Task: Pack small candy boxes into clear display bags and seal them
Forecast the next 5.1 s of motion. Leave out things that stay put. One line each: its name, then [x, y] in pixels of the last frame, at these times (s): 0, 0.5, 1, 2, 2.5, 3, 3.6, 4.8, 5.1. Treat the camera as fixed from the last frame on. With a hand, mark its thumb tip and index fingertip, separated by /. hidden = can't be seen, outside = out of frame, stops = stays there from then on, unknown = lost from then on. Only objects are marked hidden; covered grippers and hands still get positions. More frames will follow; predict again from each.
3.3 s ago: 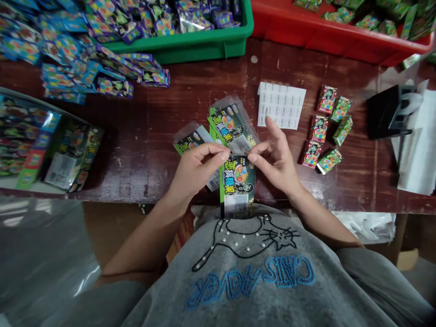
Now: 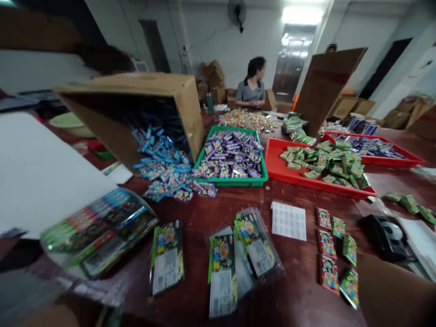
clear display bag with green and black card: [222, 272] [225, 257] [230, 277] [214, 261] [209, 249] stops
small blue candy box: hidden hidden hidden hidden hidden [267, 262] [277, 274] [283, 270] [290, 272]
small purple candy box: hidden hidden hidden hidden [197, 188] [284, 278] [298, 276] [294, 275] [299, 275]
small green candy box: [349, 288] [349, 288] [349, 288] [349, 288] [349, 288] [349, 288] [349, 288] [364, 276] [355, 281]

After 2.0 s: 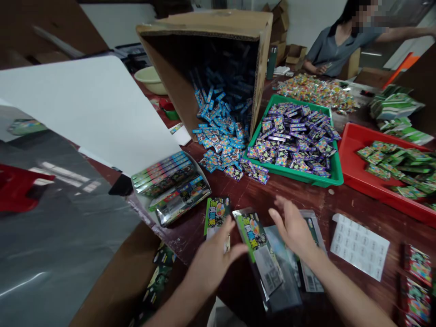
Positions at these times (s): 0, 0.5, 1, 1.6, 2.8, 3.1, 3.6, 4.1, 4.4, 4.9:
clear display bag with green and black card: [259, 253] [253, 236] [253, 236] [253, 236] [253, 236] [253, 236] [253, 236] [255, 241] [292, 270] [303, 283]
small blue candy box: hidden hidden [324, 288] [332, 303] [338, 300] [345, 305] [371, 320] [349, 304] [353, 305] [354, 326]
small purple candy box: hidden [257, 173] [342, 315] [366, 325] [353, 313] [356, 313] outside [371, 320] [373, 320] outside
small red candy box: [417, 322] [417, 322] [417, 322] [417, 322] [417, 322] outside outside hidden hidden hidden
left hand: [243, 237]/[236, 214] [229, 161]/[229, 150] [313, 284]/[340, 289] [324, 312]/[345, 279] outside/[366, 289] outside/[368, 298] outside/[378, 292] [247, 253]/[274, 250] [298, 302]/[311, 262] [311, 317]/[328, 281]
right hand: [269, 208]/[272, 198] [265, 178]/[261, 175] outside/[355, 302] outside/[380, 293] outside outside outside/[387, 313] outside/[339, 288] outside/[348, 290] outside/[349, 304]

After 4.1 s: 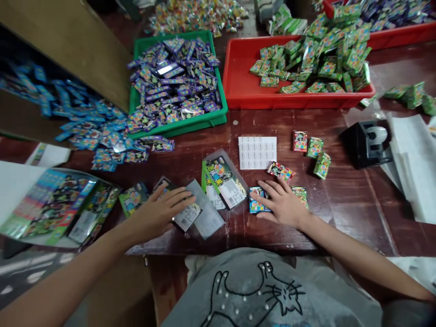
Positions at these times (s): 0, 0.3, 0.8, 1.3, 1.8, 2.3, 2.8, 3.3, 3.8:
clear display bag with green and black card: [177, 205] [210, 207] [226, 209] [233, 205] [237, 206] [240, 207] [246, 209] [246, 208] [253, 207]
small blue candy box: [258, 200] [259, 199] [260, 211] [262, 203] hidden hidden hidden hidden hidden
small purple candy box: [271, 200] [270, 199] [271, 209] [274, 202] [271, 207] [274, 209] [277, 212] hidden hidden
small red candy box: hidden hidden hidden hidden hidden hidden hidden [290, 202] [282, 208]
small green candy box: [299, 197] [299, 196] [300, 198] [304, 197] [307, 195] [307, 195] [307, 195] [306, 205] [294, 211]
left hand: [171, 219]/[195, 201] [220, 223]/[219, 192] [237, 224]/[240, 196] [245, 221]/[247, 191] [247, 223]/[251, 193] [248, 222]/[255, 195] [256, 221]/[257, 193] [255, 222]/[258, 194] [263, 221]/[262, 194]
right hand: [257, 217]/[249, 195] [260, 213]/[254, 193] [261, 224]/[256, 201] [275, 223]/[270, 190] [275, 222]/[267, 196] [277, 221]/[268, 197] [278, 228]/[271, 196] [292, 223]/[289, 192] [283, 230]/[277, 195]

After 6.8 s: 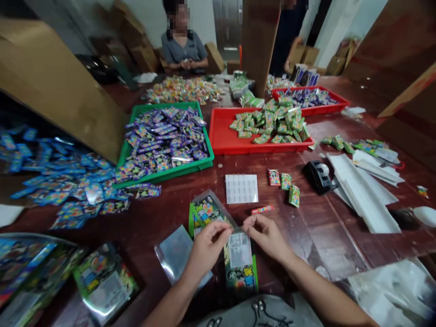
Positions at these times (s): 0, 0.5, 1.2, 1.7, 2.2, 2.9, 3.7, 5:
clear display bag with green and black card: [240, 262] [244, 265] [240, 246] [241, 248] [240, 254] [220, 238] [236, 251] [227, 279]
left hand: [232, 231]/[231, 232] [239, 237]/[239, 235] [232, 209]/[236, 208] [235, 221]/[237, 219] [235, 233]/[237, 233] [207, 221]/[200, 207] [235, 252]/[218, 218] [218, 258]/[217, 254]
right hand: [244, 228]/[245, 232] [257, 231]/[253, 231] [241, 179]/[239, 180] [243, 198]/[239, 192] [241, 230]/[229, 206] [263, 219]/[273, 193] [246, 234]/[260, 206] [237, 246]/[233, 218]

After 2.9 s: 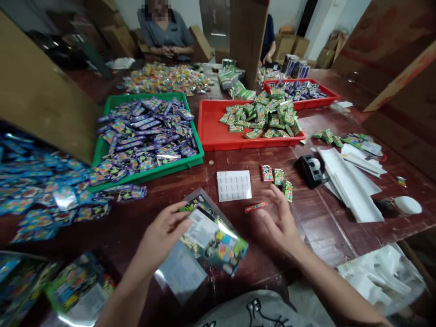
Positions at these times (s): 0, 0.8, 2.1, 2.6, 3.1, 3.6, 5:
clear display bag with green and black card: [213, 240] [230, 252] [219, 282] [215, 289] [74, 315] outside outside
clear display bag with green and black card: [203, 205] [203, 205] [203, 205] [203, 205] [203, 205] [203, 205] [171, 278]
empty clear plastic bag: [181, 271] [181, 271] [181, 271] [181, 271] [139, 295] [136, 296] hidden
left hand: [198, 224]/[189, 208] [229, 253]/[210, 218] [211, 261]/[211, 257] [207, 264]/[207, 263] [28, 294]/[31, 293] [160, 290]/[156, 271] [162, 286]/[172, 264]
right hand: [257, 217]/[266, 191] [240, 233]/[253, 205] [231, 248]/[225, 219] [216, 256]/[213, 248] [163, 259]/[155, 242] [162, 265]/[162, 240] [167, 273]/[170, 246]

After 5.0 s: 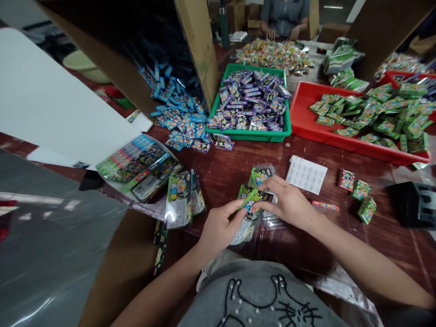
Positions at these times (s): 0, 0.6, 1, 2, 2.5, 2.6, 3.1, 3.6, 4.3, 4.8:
clear display bag with green and black card: [247, 211] [248, 207] [243, 201] [239, 189] [239, 189] [239, 189] [239, 189] [244, 186] [272, 215] [274, 214]
small blue candy box: hidden hidden hidden hidden [212, 157] [242, 178] [293, 230] [307, 230] [306, 233] hidden
small purple candy box: hidden hidden hidden [219, 142] [242, 161] [270, 192] [310, 237] [321, 238] [317, 238] [310, 234]
left hand: [245, 211]/[250, 202] [247, 200]/[250, 193] [245, 202]/[246, 200] [180, 146]/[190, 136] [218, 163]/[217, 152] [247, 184]/[246, 173] [286, 242]/[302, 212] [246, 211]/[271, 187] [271, 228]/[287, 208] [276, 231]/[292, 212]
right hand: [255, 204]/[257, 188] [255, 193]/[260, 190] [253, 181]/[251, 182] [210, 161]/[210, 152] [242, 161]/[242, 156] [271, 186]/[271, 179] [301, 258]/[313, 213] [306, 249]/[314, 218] [302, 248]/[305, 220] [313, 252]/[316, 216]

